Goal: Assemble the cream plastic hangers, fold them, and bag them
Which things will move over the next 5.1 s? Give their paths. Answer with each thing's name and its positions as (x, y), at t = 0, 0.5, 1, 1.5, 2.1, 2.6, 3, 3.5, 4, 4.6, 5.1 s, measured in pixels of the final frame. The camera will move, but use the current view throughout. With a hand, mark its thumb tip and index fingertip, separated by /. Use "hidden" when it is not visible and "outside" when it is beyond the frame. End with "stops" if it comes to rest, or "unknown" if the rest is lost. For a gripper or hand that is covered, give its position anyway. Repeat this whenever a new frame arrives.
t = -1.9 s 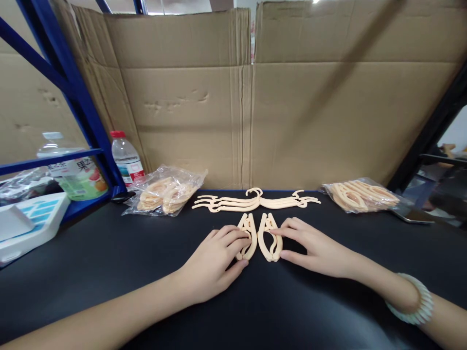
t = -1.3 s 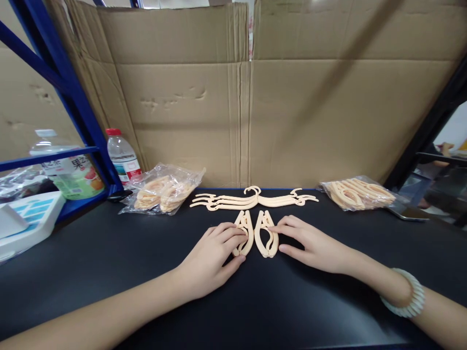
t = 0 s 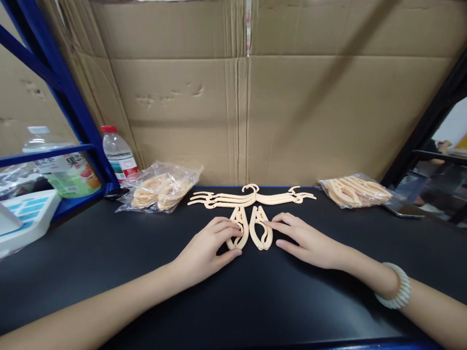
cream folding plastic hanger: (238, 228) (233, 237) stops
cream folding plastic hanger: (255, 199) (255, 199) (255, 199) (255, 199) (255, 199) (255, 199) (254, 200) (264, 188) (254, 199) (251, 204) (249, 200)
left hand: (239, 251)/(247, 238) (224, 221)/(228, 219) (223, 226)/(228, 222) (226, 226)/(230, 226) (226, 227)/(230, 227) (226, 227)/(231, 226) (227, 227)/(231, 226) (224, 219)/(227, 216) (225, 217)/(220, 201) (226, 218)/(225, 212) (226, 218)/(224, 210)
right hand: (278, 242)/(260, 224) (283, 239)/(265, 224) (283, 239)/(266, 227) (283, 239)/(267, 228) (283, 238)/(266, 228) (287, 223)/(275, 205) (289, 209)/(279, 201) (294, 199)/(291, 199) (292, 209)/(278, 206) (294, 205)/(292, 204) (292, 207)/(285, 198)

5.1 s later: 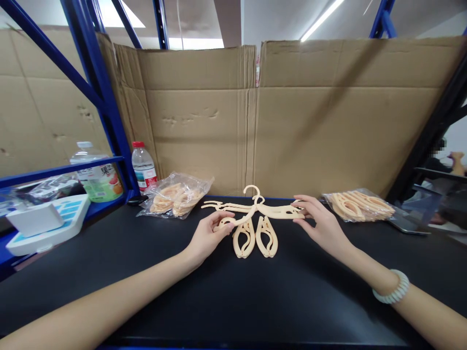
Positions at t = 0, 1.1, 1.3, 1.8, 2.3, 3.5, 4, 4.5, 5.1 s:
cream folding plastic hanger: (244, 239) (244, 239) (244, 239) (244, 239) (244, 239) (244, 234) (239, 233) stops
cream folding plastic hanger: (266, 237) (266, 237) (266, 237) (266, 237) (266, 237) (265, 236) (259, 234) stops
cream folding plastic hanger: (257, 209) (260, 247) (260, 246) (261, 249) (261, 247) (288, 235) (282, 235) stops
left hand: (236, 224)/(235, 217) (253, 238)/(251, 229) (252, 237)/(251, 226) (255, 240)/(256, 229) (255, 239)/(254, 230) (260, 286)/(270, 250) (255, 283)/(266, 249) (253, 277)/(265, 250) (232, 220)/(237, 221)
right hand: (296, 217)/(290, 208) (273, 245)/(261, 241) (273, 248)/(258, 237) (275, 260)/(258, 242) (277, 254)/(269, 254) (285, 240)/(279, 231) (282, 256)/(273, 230) (279, 255)/(273, 229) (297, 216)/(290, 208)

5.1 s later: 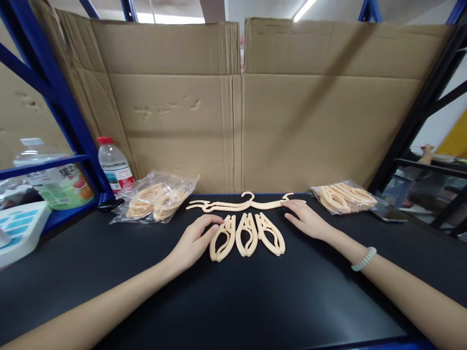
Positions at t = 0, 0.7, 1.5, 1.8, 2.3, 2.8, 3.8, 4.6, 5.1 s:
cream folding plastic hanger: (251, 204) (251, 203) (261, 190) (269, 181) (248, 202) (249, 206) (252, 224) (243, 244) (244, 247)
left hand: (218, 224)/(224, 223) (216, 223)/(221, 224) (213, 220)/(215, 220) (211, 218)/(210, 208) (217, 226)/(222, 213) (217, 225)/(219, 215) (221, 225)/(215, 226) (238, 240)/(236, 235) (238, 244)/(236, 236)
right hand: (286, 213)/(279, 204) (285, 211)/(278, 207) (293, 205)/(293, 207) (298, 201)/(295, 197) (288, 217)/(276, 215) (295, 210)/(290, 210) (291, 207)/(284, 200) (260, 262)/(243, 245) (262, 266)/(243, 251)

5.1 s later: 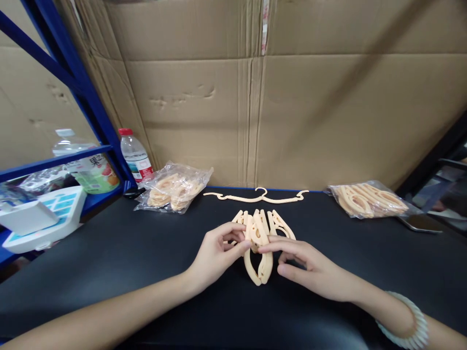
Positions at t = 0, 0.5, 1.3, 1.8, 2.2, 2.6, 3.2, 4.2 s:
cream folding plastic hanger: (257, 226) (257, 226) (257, 226) (257, 226) (261, 228) (260, 228) hidden (249, 219)
cream folding plastic hanger: (281, 229) (281, 229) (281, 229) (281, 229) (281, 229) (284, 229) (276, 230) (269, 223)
cream folding plastic hanger: (258, 249) (267, 251) (263, 251) (300, 225) (306, 232) (302, 231) (294, 227) (290, 222)
left hand: (252, 244)/(250, 235) (258, 247)/(262, 235) (255, 245)/(254, 237) (249, 253)/(263, 239) (250, 274)/(265, 248) (256, 286)/(271, 249) unknown
right hand: (276, 269)/(257, 251) (281, 255)/(266, 244) (279, 269)/(260, 253) (300, 220)/(291, 221) (310, 254)/(300, 235) (308, 268)/(284, 236) (286, 250)/(275, 232) (294, 239)/(288, 234)

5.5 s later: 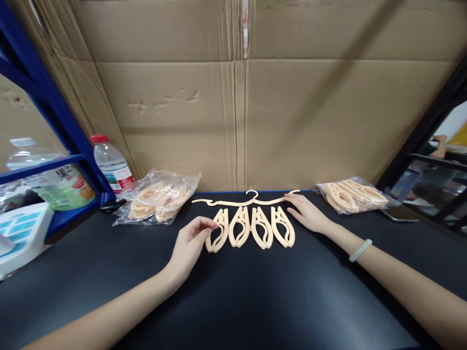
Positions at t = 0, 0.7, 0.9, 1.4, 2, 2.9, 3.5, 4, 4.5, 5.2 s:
cream folding plastic hanger: (254, 201) (262, 199) (263, 197) (278, 177) (256, 203) (251, 209) (252, 218) (259, 263) (255, 258) (252, 266)
left hand: (213, 229)/(214, 228) (211, 231)/(215, 231) (212, 230)/(214, 232) (214, 227)/(214, 214) (223, 236)/(226, 223) (223, 230)/(223, 229) (220, 229)/(218, 228) (244, 249)/(237, 239) (242, 251)/(242, 236) (242, 252)/(239, 227)
right hand: (289, 208)/(282, 200) (291, 205)/(292, 209) (292, 203)/(293, 206) (312, 194)/(313, 196) (299, 216)/(293, 213) (303, 219)/(288, 212) (294, 222)/(283, 215) (276, 240)/(283, 237) (268, 269)/(251, 255) (271, 288)/(249, 264)

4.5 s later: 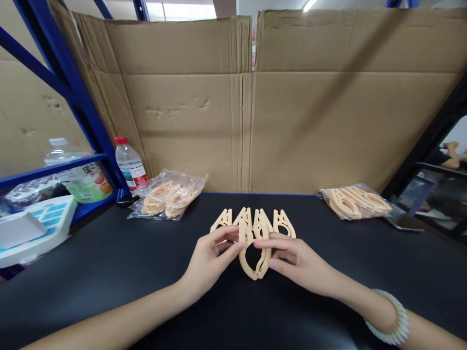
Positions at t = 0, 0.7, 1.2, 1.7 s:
cream folding plastic hanger: (255, 250) (253, 257) (310, 227) (305, 232)
left hand: (244, 245)/(244, 232) (244, 245)/(242, 224) (237, 245)/(244, 229) (244, 266)/(248, 233)
right hand: (267, 262)/(252, 249) (269, 279)/(250, 257) (303, 225)/(307, 230) (300, 238)/(297, 224)

